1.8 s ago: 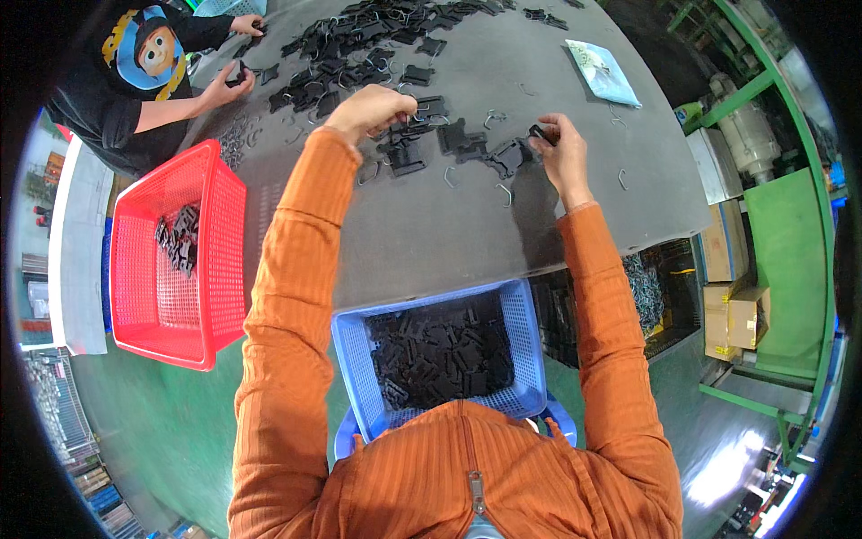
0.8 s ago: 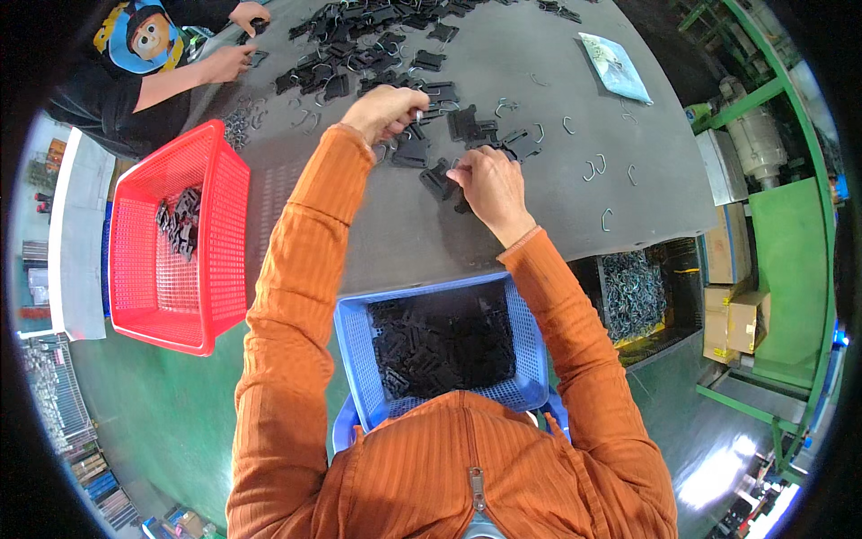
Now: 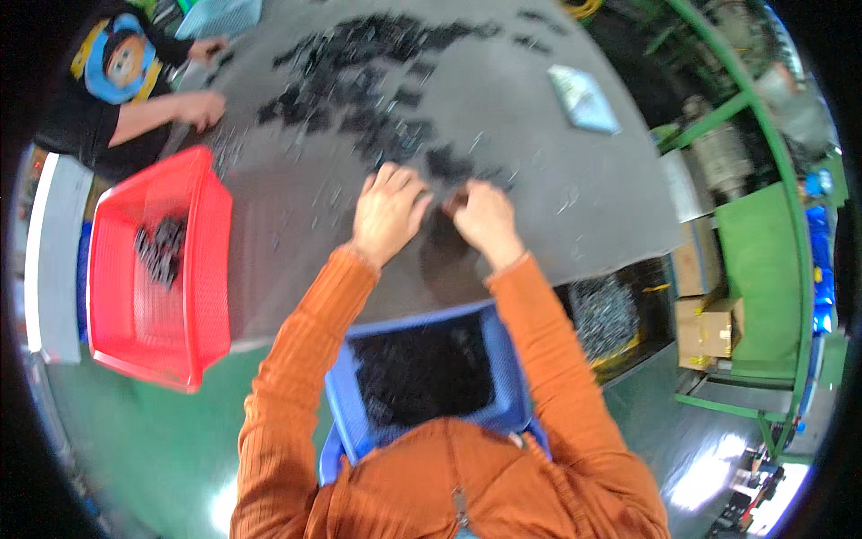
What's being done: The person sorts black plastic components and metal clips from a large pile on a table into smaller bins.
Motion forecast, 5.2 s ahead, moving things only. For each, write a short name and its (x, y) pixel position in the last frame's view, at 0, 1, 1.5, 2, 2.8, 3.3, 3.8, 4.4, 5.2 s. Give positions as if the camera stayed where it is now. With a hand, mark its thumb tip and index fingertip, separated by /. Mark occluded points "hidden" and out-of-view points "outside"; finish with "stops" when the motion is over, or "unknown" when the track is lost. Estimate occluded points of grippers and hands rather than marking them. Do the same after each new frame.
handful of black plastic buckles: hidden (425, 241) (420, 243) (420, 243) (414, 329) hidden hidden hidden hidden
handful of black plastic buckles: hidden hidden hidden hidden hidden (387, 169) (400, 196) stops
left hand: (425, 201)/(423, 181) (387, 232)/(388, 216) (347, 208)/(351, 193) (381, 185)/(379, 181) (397, 281)/(398, 273) (396, 195)/(393, 171) (360, 155)/(359, 143) (385, 203)/(373, 180) (406, 170)/(399, 168)
right hand: (451, 200)/(461, 198) (470, 219)/(465, 200) (412, 141)/(414, 134) (475, 130)/(473, 125) (437, 318)/(434, 304) (412, 174)/(410, 155) (446, 155)/(444, 148) (421, 133)/(433, 130) (473, 171)/(475, 167)

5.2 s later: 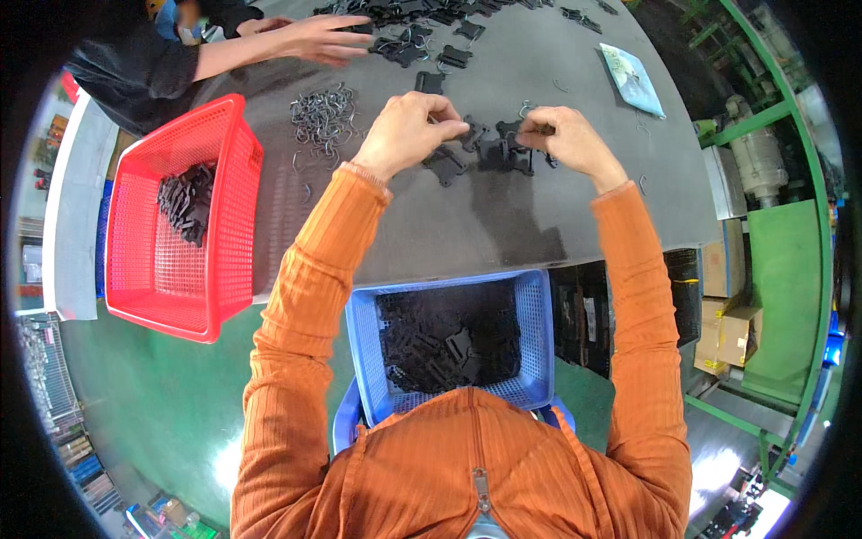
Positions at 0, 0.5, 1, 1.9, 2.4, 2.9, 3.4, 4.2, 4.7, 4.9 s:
large bunch of metal hooks: (323, 117) (323, 117) (323, 117) (323, 117) (323, 117) (323, 117) (329, 117) (395, 127) (389, 118) (389, 118)
small bunch of metal hooks: hidden (573, 134) (573, 134) (573, 134) (573, 134) (573, 134) (573, 134) (532, 110) (542, 118) (543, 123)
black plastic buckle: hidden hidden (354, 57) (354, 57) (354, 57) (354, 57) (354, 57) (408, 59) (401, 61) (399, 74)
handful of black plastic buckles: (455, 155) (457, 157) (459, 160) (478, 300) hidden hidden hidden hidden hidden hidden
left hand: (455, 125)/(448, 123) (441, 103)/(435, 115) (450, 132)/(444, 122) (474, 269)/(476, 244) (500, 174)/(499, 154) (369, 246)/(371, 236) (316, 123)/(287, 108) (414, 71)/(402, 51) (387, 43)/(387, 37) (396, 67)/(399, 62)
right hand: (523, 134)/(525, 131) (474, 161)/(483, 126) (483, 137)/(488, 134) (525, 220)/(527, 208) (559, 168)/(560, 147) (578, 222)/(593, 195) (628, 125)/(646, 117) (530, 125)/(528, 96) (522, 83)/(523, 65) (544, 82)/(559, 66)

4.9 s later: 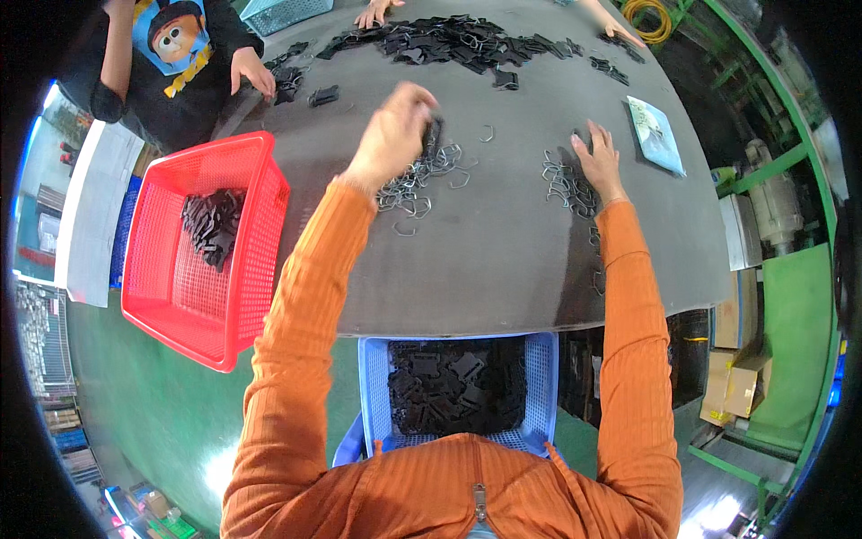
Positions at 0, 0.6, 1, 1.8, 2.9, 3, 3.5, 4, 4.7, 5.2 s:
large bunch of metal hooks: (418, 175) (398, 171) (421, 178) (526, 207) hidden hidden hidden hidden hidden hidden
small bunch of metal hooks: (568, 185) (569, 195) (569, 195) (537, 212) hidden hidden hidden hidden hidden hidden
left hand: (429, 121)/(432, 115) (372, 170)/(343, 142) (431, 133)/(426, 114) (317, 179)/(329, 167) (309, 175)/(325, 165) (310, 175)/(326, 164) (309, 176)/(324, 165) (326, 306)/(324, 286) (380, 380)/(371, 359) (380, 386)/(383, 373)
right hand: (571, 139)/(587, 121) (451, 172)/(444, 138) (608, 236)/(634, 213) (438, 214)/(443, 183) (514, 243)/(546, 208) (405, 223)/(428, 176) (522, 165)/(528, 142) (617, 362)/(623, 347) (515, 358)/(520, 356) (615, 357)/(622, 349)

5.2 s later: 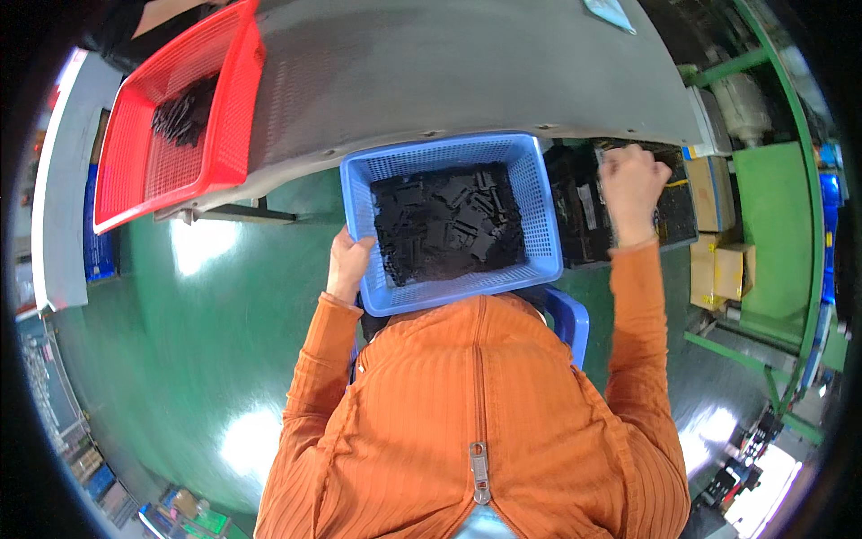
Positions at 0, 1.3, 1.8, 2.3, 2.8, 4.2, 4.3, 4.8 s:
blue plastic basket: (450, 222) (145, 81) (133, 97) (124, 63) (554, 51) (669, 92) stops
left hand: (369, 236)/(370, 226) (96, 134)/(94, 134) (117, 153)/(119, 147) (78, 136)/(66, 128) (319, 61)/(314, 27) (406, 91)/(411, 73) (405, 91)/(413, 73) (397, 68)/(408, 51)
right hand: (604, 163)/(609, 157) (172, 34)/outside (156, 81)/(99, 89) (154, 24)/(97, 55) (641, 93)/(636, 78) outside outside outside

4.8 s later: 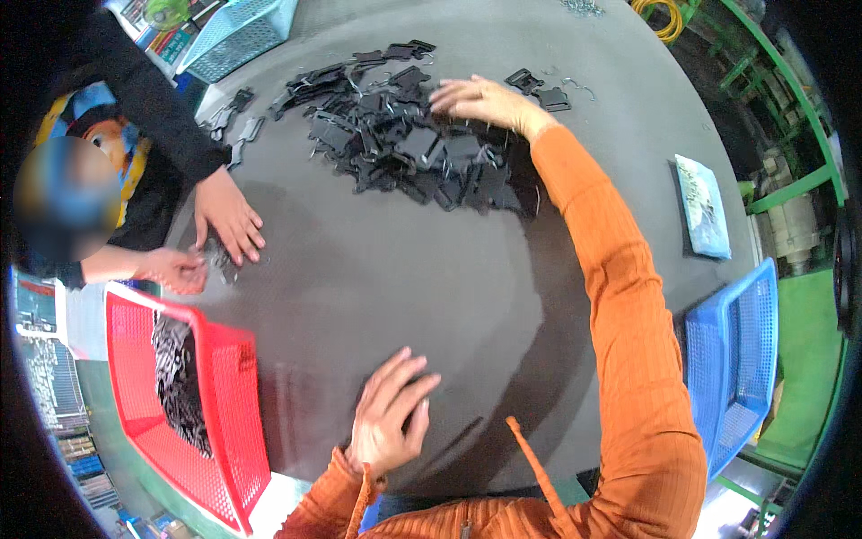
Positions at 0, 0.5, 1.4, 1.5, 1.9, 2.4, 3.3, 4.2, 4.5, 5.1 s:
blue plastic basket: (730, 364) (730, 364) (500, 514) (487, 517) (464, 511) stops
heap of black plastic buckles with hooks: (418, 148) (442, 379) (457, 288) stops
left hand: (418, 405)/(432, 383) (404, 370)/(413, 353) (404, 528)/(387, 505) (395, 530)/(388, 511) (382, 503)/(366, 483) (470, 333)/(488, 321) (470, 345)/(460, 310) (450, 392)/(460, 378) (485, 333)/(487, 314) (485, 355)/(490, 342)
right hand: (451, 114)/(435, 113) (527, 265)/(493, 246) outside outside (507, 496)/(506, 486) (518, 314)/(527, 299) (506, 384)/(518, 358) (557, 271)/(567, 257) (592, 292)/(603, 303) (540, 214)/(546, 205)

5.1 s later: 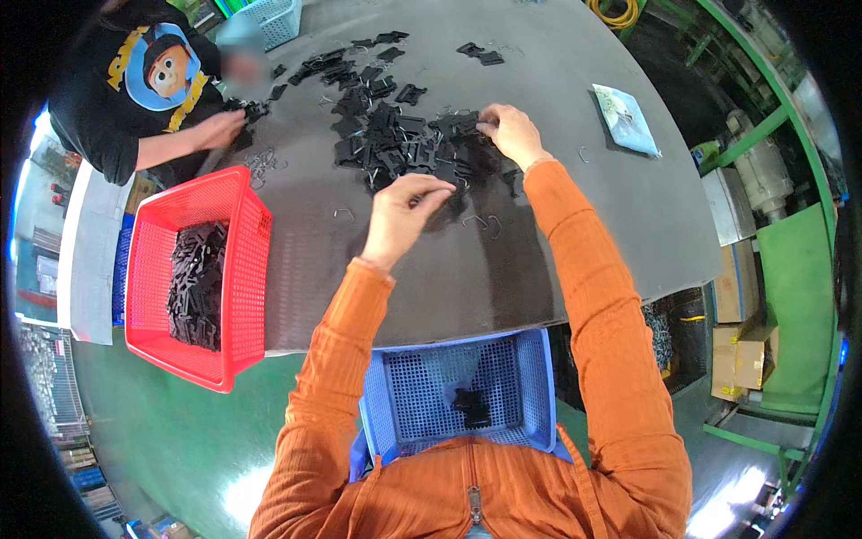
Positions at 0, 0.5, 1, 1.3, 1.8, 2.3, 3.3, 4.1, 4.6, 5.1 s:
black plastic buckle: (438, 206) (418, 266) stops
left hand: (444, 194)/(447, 186) (410, 167)/(405, 159) (422, 148)/(402, 139) (412, 107)/(407, 106) (422, 131)/(420, 124) (354, 123)/(368, 120) (380, 106)/(393, 99) (395, 204)/(391, 195) (366, 182)/(366, 169) (454, 183)/(452, 170)
right hand: (482, 123)/(487, 119) (499, 140)/(506, 138) (514, 127)/(521, 122) (534, 128)/(539, 118) (506, 148)/(509, 138) (522, 176)/(527, 175) (468, 161)/(472, 155) (430, 210)/(426, 196) (477, 167)/(473, 165) (519, 142)/(514, 136)

